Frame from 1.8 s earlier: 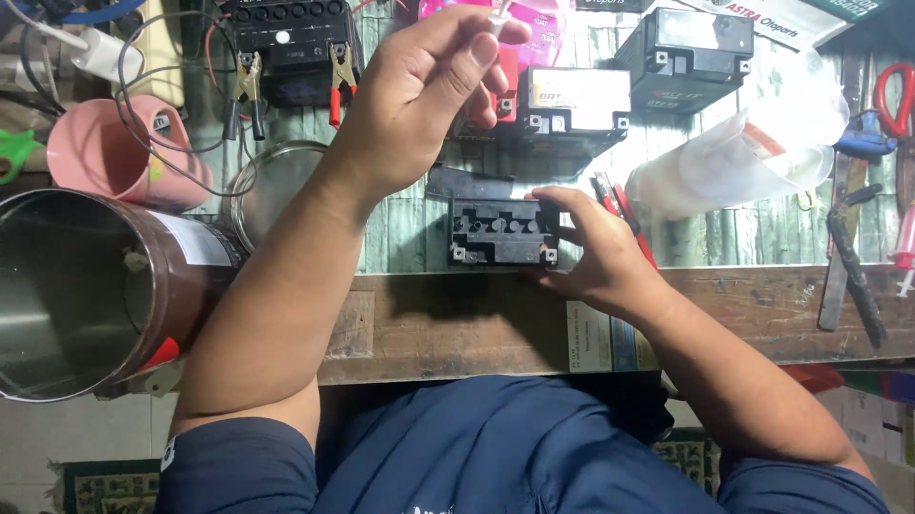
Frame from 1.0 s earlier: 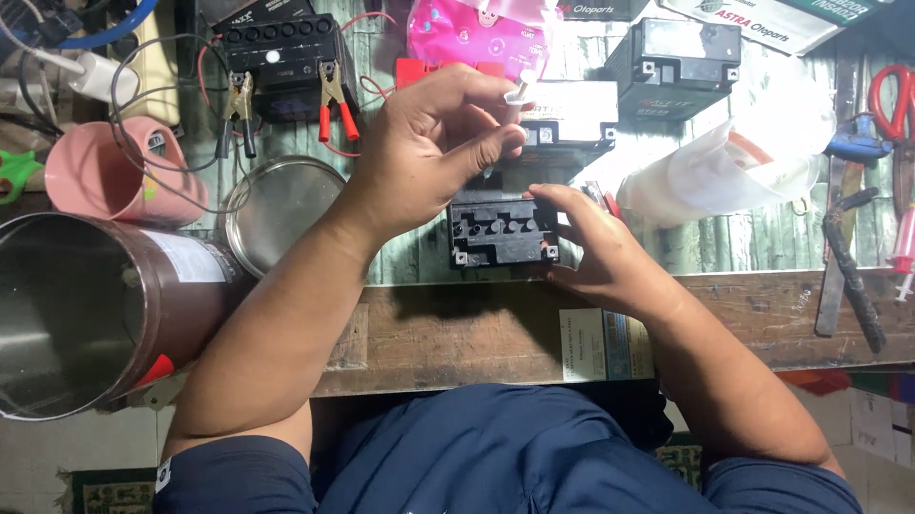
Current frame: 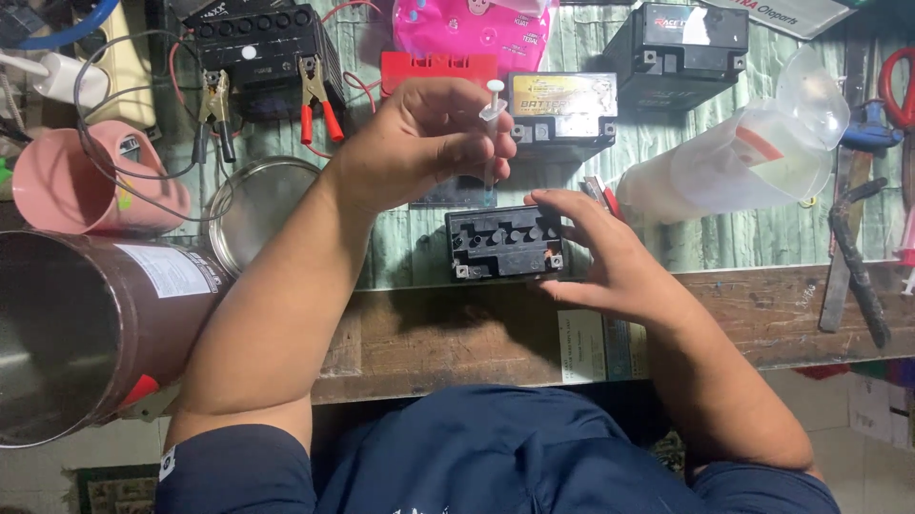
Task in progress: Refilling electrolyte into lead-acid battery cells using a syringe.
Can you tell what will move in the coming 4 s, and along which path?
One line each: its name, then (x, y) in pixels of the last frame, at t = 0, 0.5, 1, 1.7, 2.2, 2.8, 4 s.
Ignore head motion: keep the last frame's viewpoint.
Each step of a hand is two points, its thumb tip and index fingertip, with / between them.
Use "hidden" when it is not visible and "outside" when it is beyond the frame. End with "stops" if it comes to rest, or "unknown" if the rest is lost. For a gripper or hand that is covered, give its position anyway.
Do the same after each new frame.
small clear syringe with white plunger: (492, 131) (605, 181) (822, 166) (878, 126) (823, 136) (820, 136) (810, 145)
left hand: (476, 149)/(494, 118) (604, 200)/(606, 164) (807, 201)/(812, 151) (856, 146)/(860, 131) (812, 153)/(814, 145) (811, 154)/(799, 151) (800, 163)/(793, 161)
right hand: (537, 287)/(534, 195) (640, 245)/(696, 187) (845, 178)/outside outside (857, 140)/(896, 138) (837, 136)/(870, 142) (881, 151)/(907, 157)

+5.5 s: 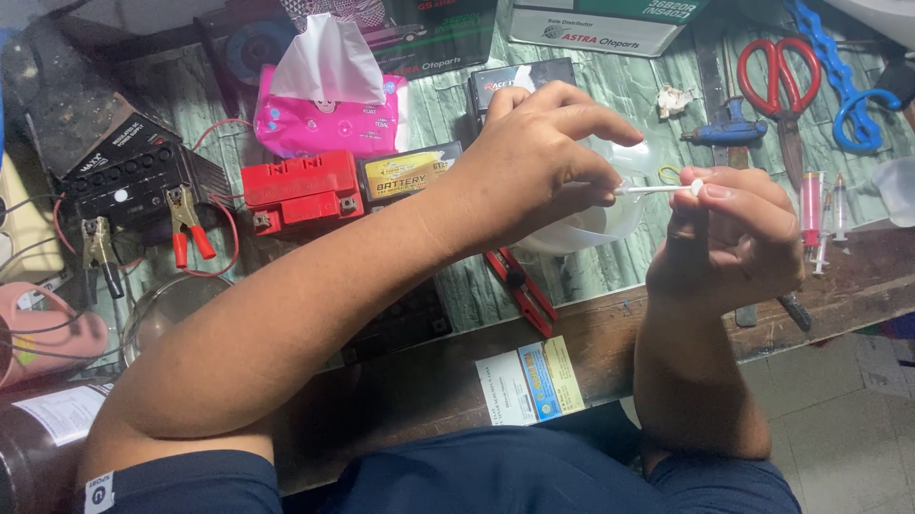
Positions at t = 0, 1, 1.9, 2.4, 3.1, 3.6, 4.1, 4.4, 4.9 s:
small clear syringe with white plunger: (615, 190) (615, 194) (623, 196) (652, 186) (521, 278) (406, 287) (407, 289) (401, 293) (375, 306)
left hand: (620, 199)/(608, 205) (619, 204)/(609, 206) (620, 204)/(609, 205) (645, 204)/(643, 192) (470, 313)/(483, 292) (375, 307)/(390, 294) (370, 308)/(394, 301) (365, 309)/(390, 303) (364, 311)/(387, 299)
right hand: (686, 200)/(708, 201) (722, 207)/(762, 214) (744, 216)/(778, 234) (655, 190)/(800, 169) (533, 237)/(641, 268) (435, 272)/(492, 225) (429, 274)/(490, 242) (420, 281)/(474, 240) (382, 301)/(394, 298)

